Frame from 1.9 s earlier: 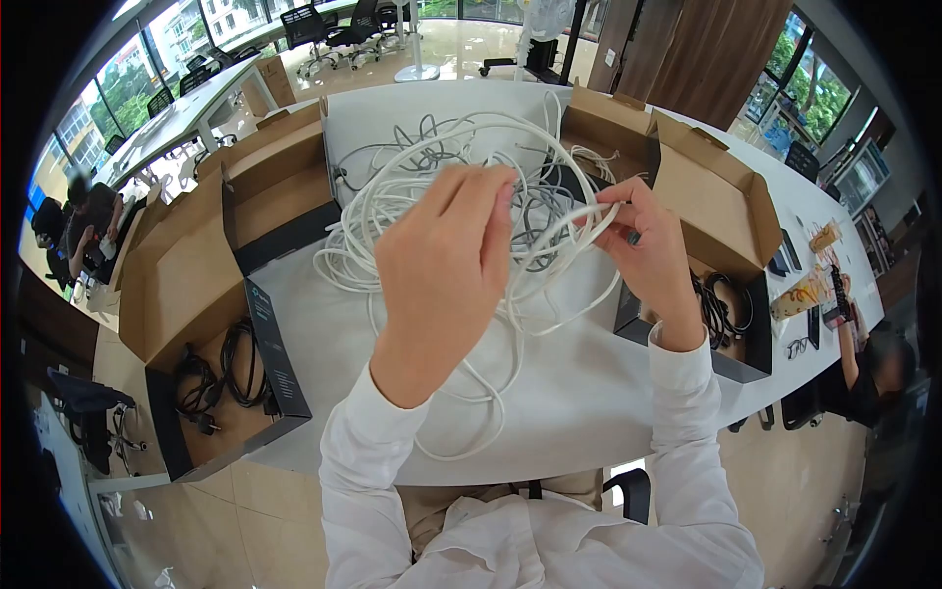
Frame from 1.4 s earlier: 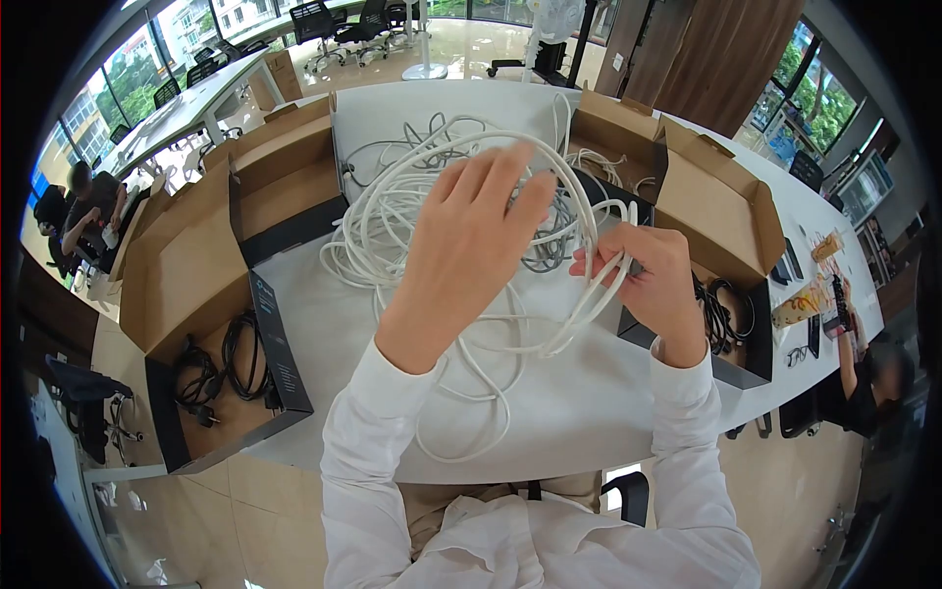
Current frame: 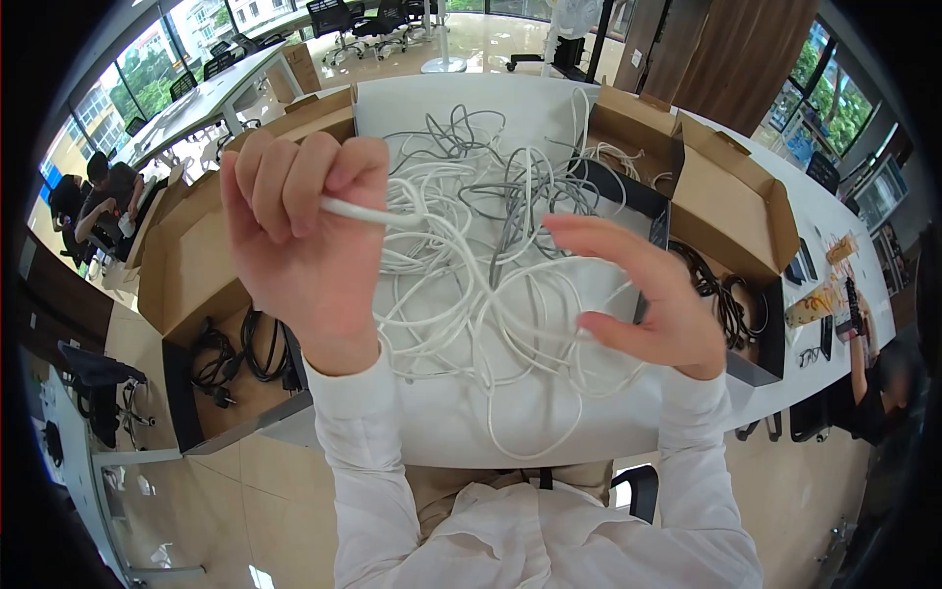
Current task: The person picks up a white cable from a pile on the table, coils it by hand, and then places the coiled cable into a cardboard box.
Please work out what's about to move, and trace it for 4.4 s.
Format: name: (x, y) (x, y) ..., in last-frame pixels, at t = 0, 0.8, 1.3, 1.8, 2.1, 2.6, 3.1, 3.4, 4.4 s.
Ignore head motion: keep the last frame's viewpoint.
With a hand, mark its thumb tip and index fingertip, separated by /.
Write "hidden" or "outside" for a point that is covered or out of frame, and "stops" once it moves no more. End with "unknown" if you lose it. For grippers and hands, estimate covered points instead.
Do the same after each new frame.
long white cable: (478, 287) (553, 545) outside outside (520, 586) outside (486, 572) (470, 584) (446, 560)
left hand: (232, 149)/(249, 216) outside/(477, 565) outside outside (426, 564)/(454, 552) (378, 553)/(395, 559) (322, 567)/outside (300, 564)/(320, 584) (108, 503)/(122, 517)
right hand: (593, 324)/(563, 250) (651, 429)/(594, 417) unknown

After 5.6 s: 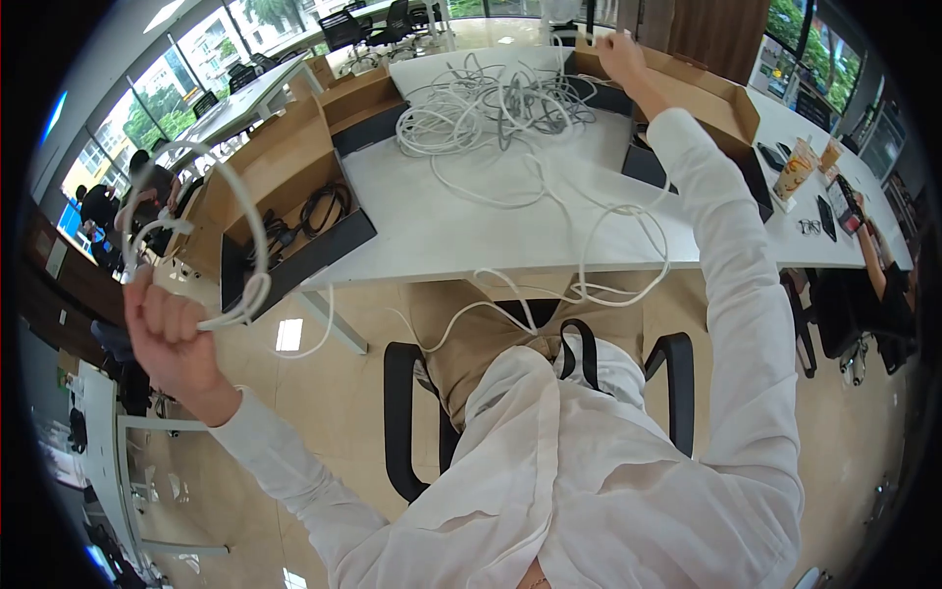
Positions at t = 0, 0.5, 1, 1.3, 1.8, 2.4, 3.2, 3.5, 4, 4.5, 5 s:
long white cable: (442, 302) (381, 282) (504, 267) (497, 275) (504, 270) (503, 271) (492, 273) (494, 279) (511, 285) (518, 297) (539, 288)
left hand: (129, 286)/(139, 302) (233, 245)/(240, 277) (382, 246)/(390, 260) (388, 263)/(393, 276) (420, 283)/(424, 261) (442, 303)/(458, 235) (368, 253)/(397, 253) (380, 262)/(399, 259) (450, 278)/(450, 274) (471, 320)/(473, 306) (496, 341)/(504, 316)
right hand: (604, 43)/(608, 44) (430, 248)/(422, 267) (542, 183)/(482, 219) (567, 180)/(508, 210) (554, 208)/(526, 238) (550, 222)/(513, 201) (543, 229)/(524, 222) (549, 219)/(484, 249) (541, 245)/(511, 250) (541, 236)/(533, 255) (550, 236)/(555, 241)

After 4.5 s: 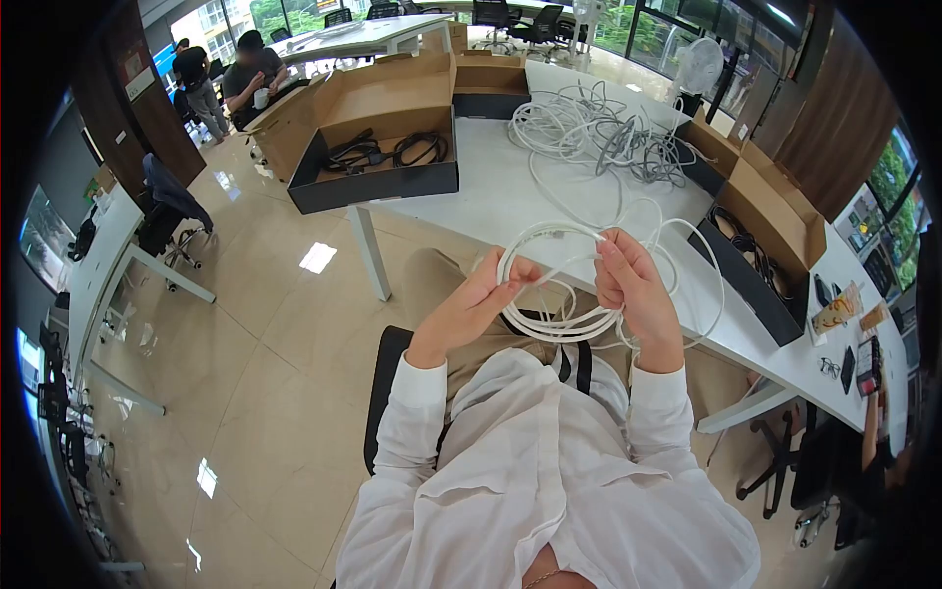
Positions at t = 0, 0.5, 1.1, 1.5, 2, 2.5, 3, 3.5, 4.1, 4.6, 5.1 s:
long white cable: (567, 283) (589, 280) (602, 292) (606, 297) (585, 264) (539, 233) (547, 242) (577, 274) (579, 313) (589, 291) (595, 292)
left hand: (519, 284)/(525, 274) (536, 305)/(550, 289) (530, 244)/(569, 260) (570, 251)/(603, 283) (519, 220)/(534, 251) (452, 202)/(463, 220) (438, 202)/(459, 229) (539, 249)/(538, 273) (569, 292)/(584, 295) (570, 289)/(578, 288) (555, 254)/(557, 295)
right hand: (608, 240)/(594, 254) (615, 244)/(616, 251) (613, 250)/(605, 256) (623, 268)/(607, 253) (627, 249)/(643, 232) (589, 256)/(547, 241) (611, 260)/(596, 245) (595, 285)/(588, 281) (562, 357)/(566, 372) (602, 297)/(592, 299) (601, 295)/(596, 288)

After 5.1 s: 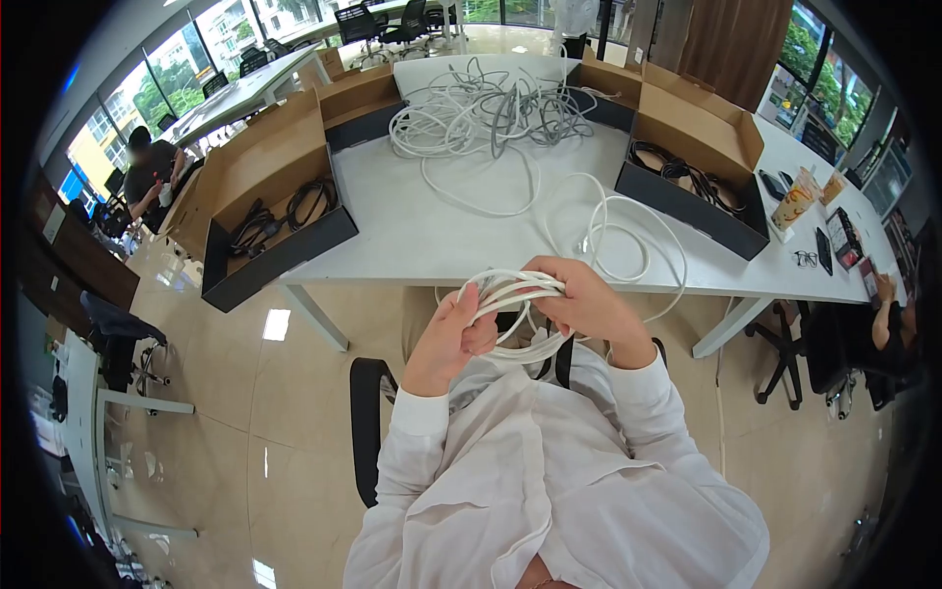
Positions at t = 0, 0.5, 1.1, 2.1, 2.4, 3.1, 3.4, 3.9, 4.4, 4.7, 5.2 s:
long white cable: (523, 302) (510, 294) (447, 273) (491, 286) (487, 317) (496, 318) (508, 324) (502, 321) (500, 304) (469, 287) (364, 281)
left hand: (462, 282)/(482, 321) (437, 271)/(465, 300) (329, 272)/(364, 298) (444, 273)/(444, 284) (464, 298)/(470, 301) (461, 311)/(448, 295) (449, 312)/(451, 301) (460, 306)/(446, 286) (447, 300)/(460, 322) (383, 275)/(396, 301) (256, 308)/(279, 330)
right hand: (531, 301)/(523, 296) (524, 271)/(523, 268) (518, 306)/(505, 298) (517, 274)/(509, 274) (534, 313)/(500, 293) (507, 306)/(518, 309) (517, 305)/(530, 311) (513, 313)/(526, 328) (502, 279)/(500, 284) (516, 248)/(515, 237) (553, 260)/(531, 241)

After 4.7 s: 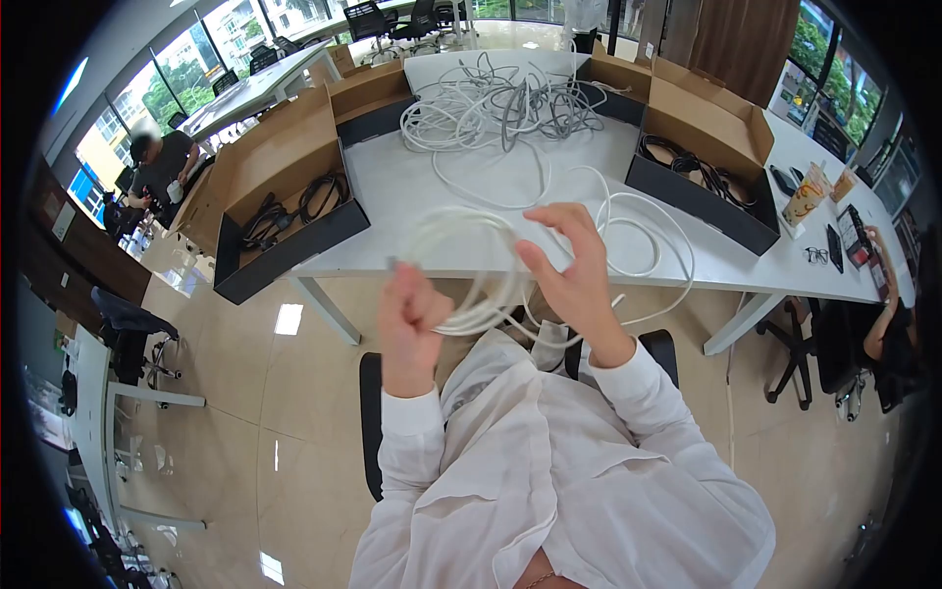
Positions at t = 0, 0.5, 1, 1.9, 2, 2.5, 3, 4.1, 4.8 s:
long white cable: (478, 277) (374, 270) (520, 278) (532, 300) (533, 302) (513, 311) (510, 314) (339, 235) (208, 301)
left hand: (394, 265)/(406, 291) (267, 296)/(289, 318) (455, 282)/(479, 300) (516, 304)/(511, 282) (499, 297)/(497, 278) (507, 301)/(493, 291) (498, 307)/(480, 302) (259, 266)/(284, 272) (152, 368)/(173, 370)
right hand: (524, 238)/(524, 227) (562, 251)/(540, 232) (556, 209)/(549, 179) (547, 294)/(513, 277) (554, 297)/(518, 282) (537, 300)/(508, 276) (520, 307)/(509, 284) (538, 273)/(545, 269) (636, 61)/(634, 74)

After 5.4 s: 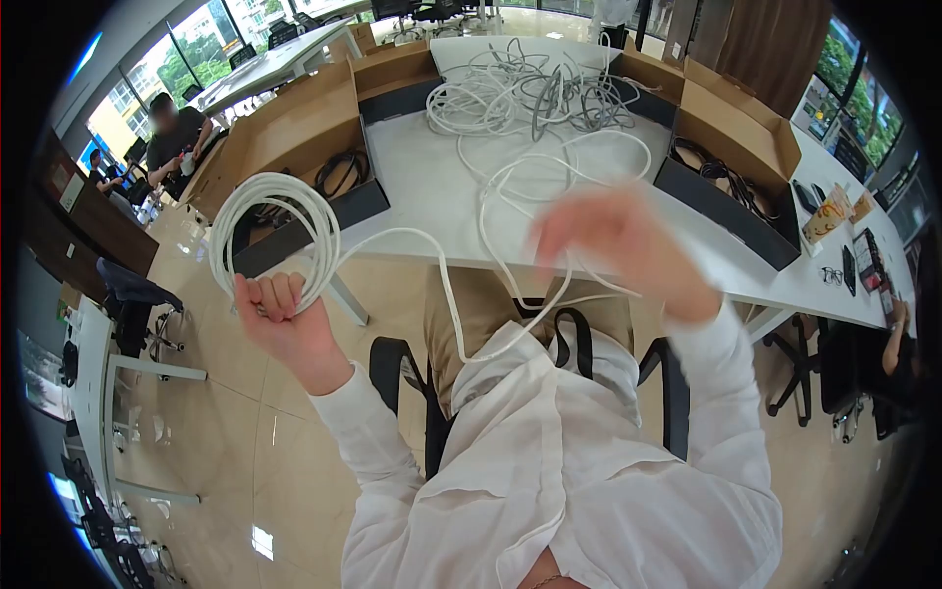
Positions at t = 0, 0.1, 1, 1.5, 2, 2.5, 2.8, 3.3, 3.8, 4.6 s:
long white cable: (309, 243) (318, 249) (468, 242) (508, 250) (515, 270) (461, 236) (438, 240) (517, 274) (549, 302) (612, 326)
left hand: (234, 278)/(257, 310) (243, 280)/(270, 317) (402, 242)/(413, 286) (436, 243)/(453, 291) (463, 255)/(504, 265) (376, 241)/(396, 276) (336, 256)/(372, 274) (454, 250)/(455, 283) (519, 291)/(510, 268) (489, 156)/(471, 163)
right hand: (562, 249)/(538, 251) (505, 442)/(459, 421) (589, 186)/(527, 190) (596, 180)/(541, 183) (494, 248)/(500, 212) (486, 315)/(488, 274) (555, 250)/(528, 264) (613, 242)/(551, 214) (572, 313)/(561, 302) (637, 329)/(629, 312)

